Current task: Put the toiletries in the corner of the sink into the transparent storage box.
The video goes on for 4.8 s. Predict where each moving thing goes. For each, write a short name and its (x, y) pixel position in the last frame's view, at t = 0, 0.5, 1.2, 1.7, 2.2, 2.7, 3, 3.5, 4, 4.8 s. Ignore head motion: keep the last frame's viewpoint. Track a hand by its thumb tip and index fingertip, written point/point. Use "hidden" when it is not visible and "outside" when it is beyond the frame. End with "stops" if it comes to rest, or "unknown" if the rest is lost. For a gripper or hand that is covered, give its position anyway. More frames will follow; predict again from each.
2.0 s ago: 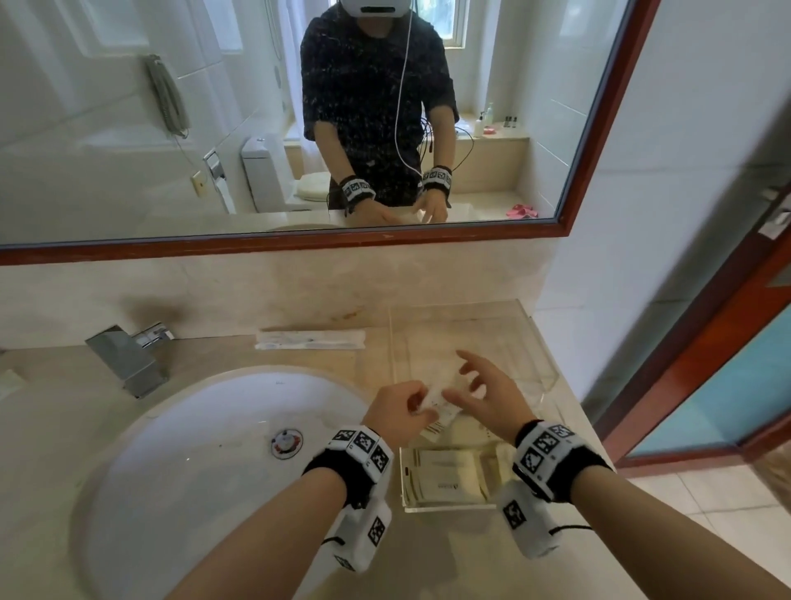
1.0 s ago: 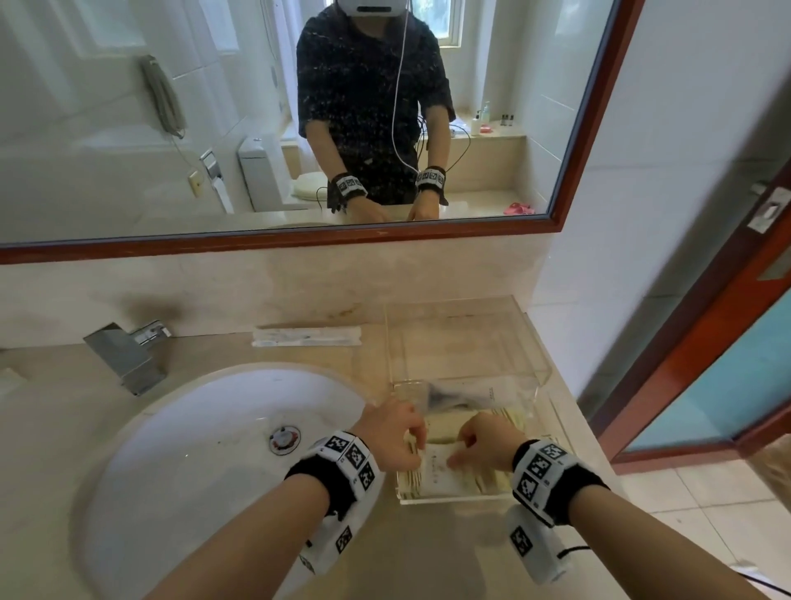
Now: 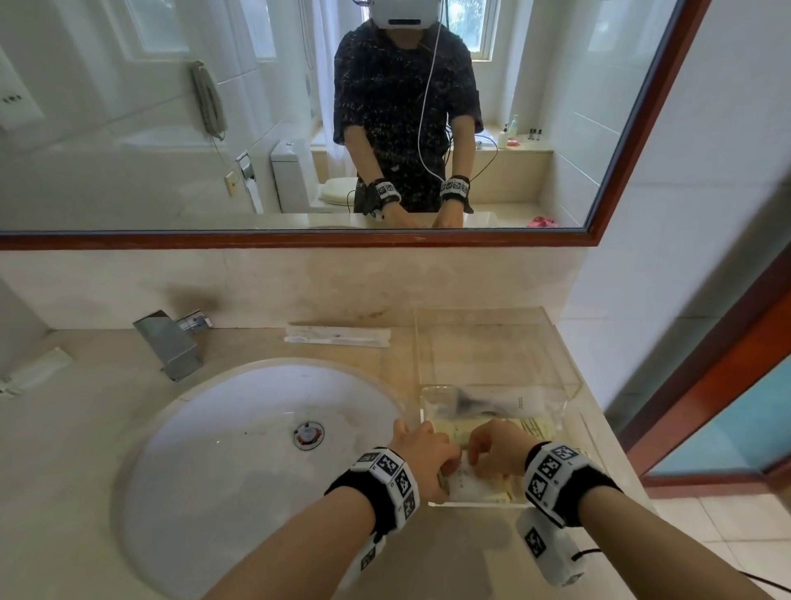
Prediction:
cream sachet with gold stripes: (465, 484) hidden hidden hidden hidden hidden hidden hidden hidden (462, 466)
cream sachet with gold stripes: hidden outside outside outside outside outside outside outside (7, 416) (285, 354)
cream sachet with gold stripes: (36, 371) (36, 371) (36, 371) (36, 371) (38, 373) (44, 370) (38, 399) (13, 404) (80, 395) (329, 353)
left hand: (442, 488)/(445, 467) (346, 446)/(344, 427) (26, 455)/(26, 440) outside outside outside outside outside outside (298, 331)/(283, 343)
right hand: (478, 467)/(475, 466) (369, 417)/(377, 418) (82, 429)/(86, 424) (26, 396)/(35, 391) (12, 399)/(18, 400) (20, 408)/(25, 394) (19, 400)/(26, 403) outside (59, 364)/(46, 357) (330, 329)/(330, 335)

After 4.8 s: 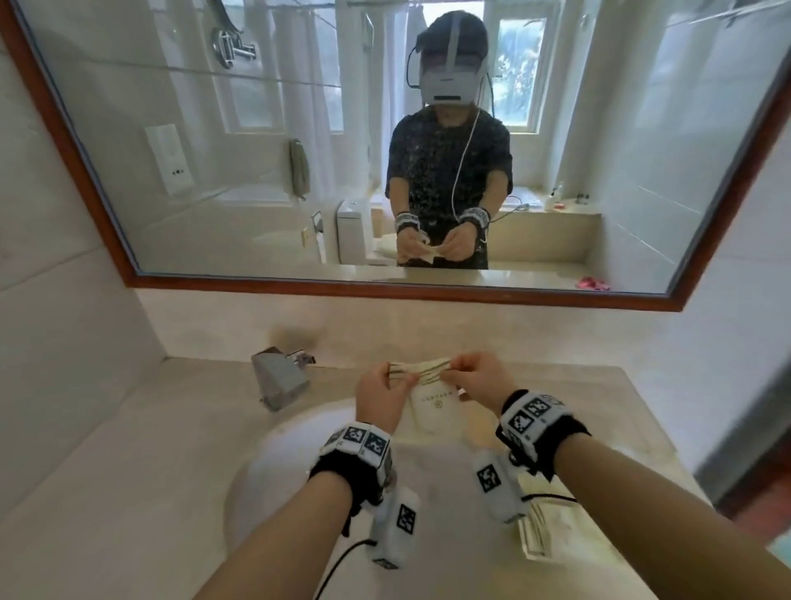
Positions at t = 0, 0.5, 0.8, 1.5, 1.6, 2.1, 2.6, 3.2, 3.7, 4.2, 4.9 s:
cream sachet with gold stripes: (405, 393) (582, 436) (635, 469) (657, 476) (640, 464) (654, 487) (672, 545) (670, 544) (672, 537) (658, 544) (663, 547)
cream sachet with gold stripes: (434, 396) (603, 440) (638, 469) (655, 479) (635, 464) (650, 487) (674, 544) (669, 540) (668, 531) (655, 537) (659, 542)
left hand: (416, 374)/(405, 383) (571, 411)/(576, 412) (617, 429)/(622, 445) (629, 454)/(630, 451) (606, 442)/(606, 439) (632, 469)/(624, 432) (642, 518)/(638, 499) (636, 527)/(630, 514) (648, 540)/(633, 515) (656, 540)/(641, 510) (665, 533)/(652, 512)
right hand: (443, 374)/(447, 379) (610, 417)/(616, 419) (654, 448)/(659, 453) (640, 442)/(641, 431) (644, 449)/(640, 439) (677, 473)/(656, 469) (693, 521)/(674, 514) (684, 519)/(665, 497) (670, 520)/(652, 489) (663, 528)/(650, 512) (657, 536)/(650, 519)

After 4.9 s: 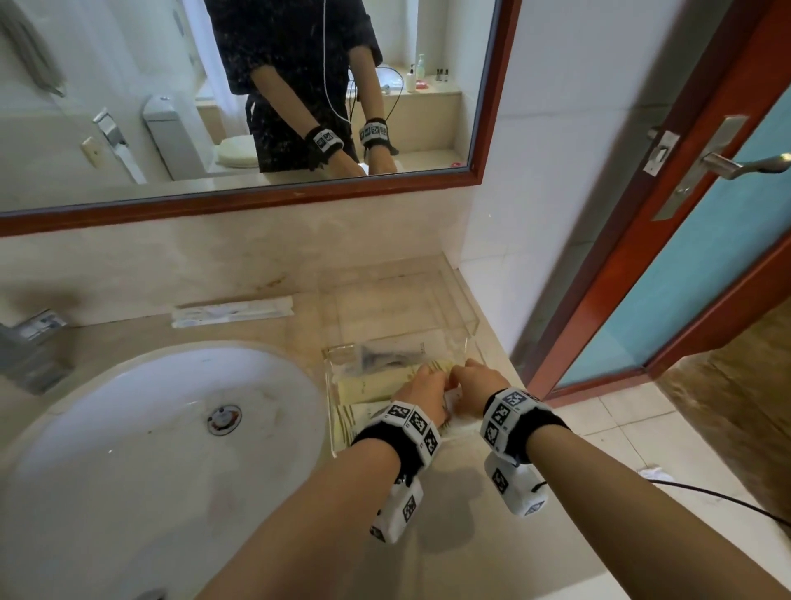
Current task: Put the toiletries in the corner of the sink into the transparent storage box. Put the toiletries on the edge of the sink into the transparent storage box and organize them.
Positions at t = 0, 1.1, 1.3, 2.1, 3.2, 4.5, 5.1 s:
cream sachet with gold stripes: (452, 411) hidden hidden hidden (428, 417) stops
long white toothbrush packet: (232, 312) (205, 311) (214, 311) (209, 302) (385, 347) (390, 371) (391, 370)
left hand: (456, 398)/(451, 382) (162, 321)/(171, 309) (174, 312)/(182, 302) (171, 300)/(184, 307) (347, 330)/(351, 341) (368, 369)/(368, 370) (394, 413)/(410, 411)
right hand: (453, 401)/(451, 387) (254, 309)/(256, 306) (256, 300)/(262, 301) (239, 285)/(243, 290) (412, 323)/(414, 329) (408, 364)/(418, 360) (409, 393)/(415, 395)

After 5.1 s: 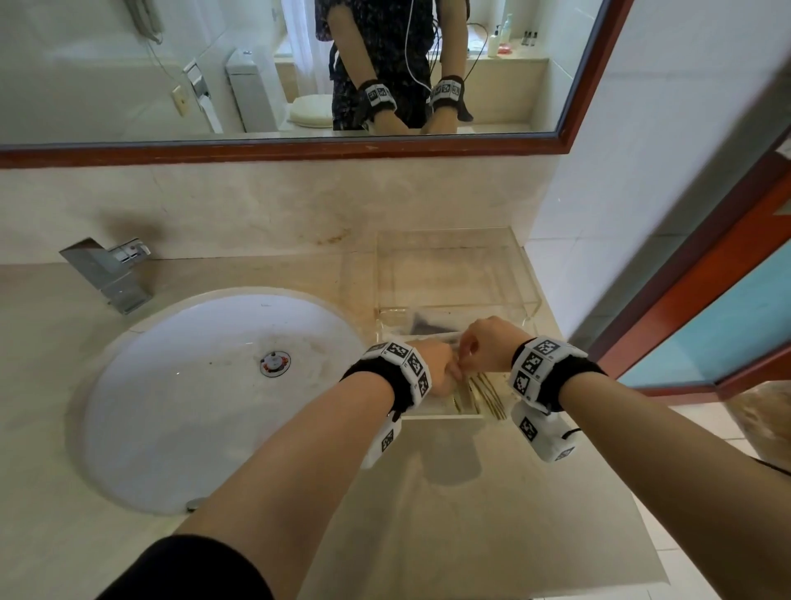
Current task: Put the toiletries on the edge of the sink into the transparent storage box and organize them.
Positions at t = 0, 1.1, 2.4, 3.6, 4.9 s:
cream sachet with gold stripes: (433, 405) (433, 405) (433, 405) (420, 396) (417, 383)
long white toothbrush packet: (442, 339) (464, 339) (442, 338) stops
left hand: (440, 382)/(456, 383) (452, 354)/(446, 367) (421, 338)/(421, 342) (414, 374)/(402, 370) (412, 402)/(411, 377)
right hand: (458, 365)/(463, 368) (487, 346)/(477, 354) (460, 337)/(456, 339) (435, 387)/(446, 379) (424, 407)/(427, 375)

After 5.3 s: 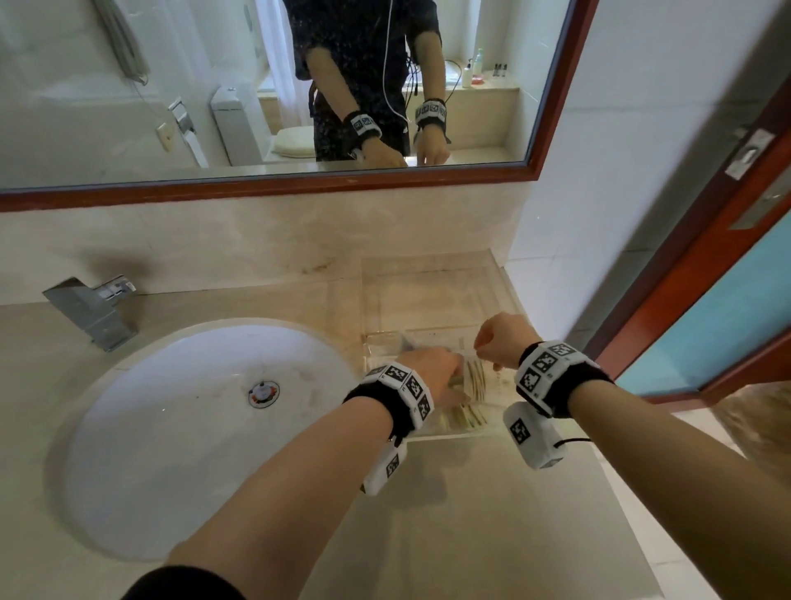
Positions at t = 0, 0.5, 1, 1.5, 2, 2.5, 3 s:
cream sachet with gold stripes: (476, 408) (486, 407) (493, 412) (493, 412) (487, 411) stops
cream sachet with gold stripes: (492, 386) (508, 401) (514, 408) (510, 409) (503, 410) (508, 405) (509, 412)
left hand: (468, 399)/(456, 378) (475, 431)/(463, 373) (463, 424)/(457, 405) (459, 400)/(463, 399) (474, 387)/(466, 395) (479, 394)/(480, 387) (470, 386)/(470, 379)
right hand: (483, 351)/(481, 353) (505, 390)/(490, 373) (509, 407)/(495, 382) (504, 402)/(503, 386) (500, 410)/(499, 401) (493, 403)/(497, 390) (495, 401)/(497, 387)

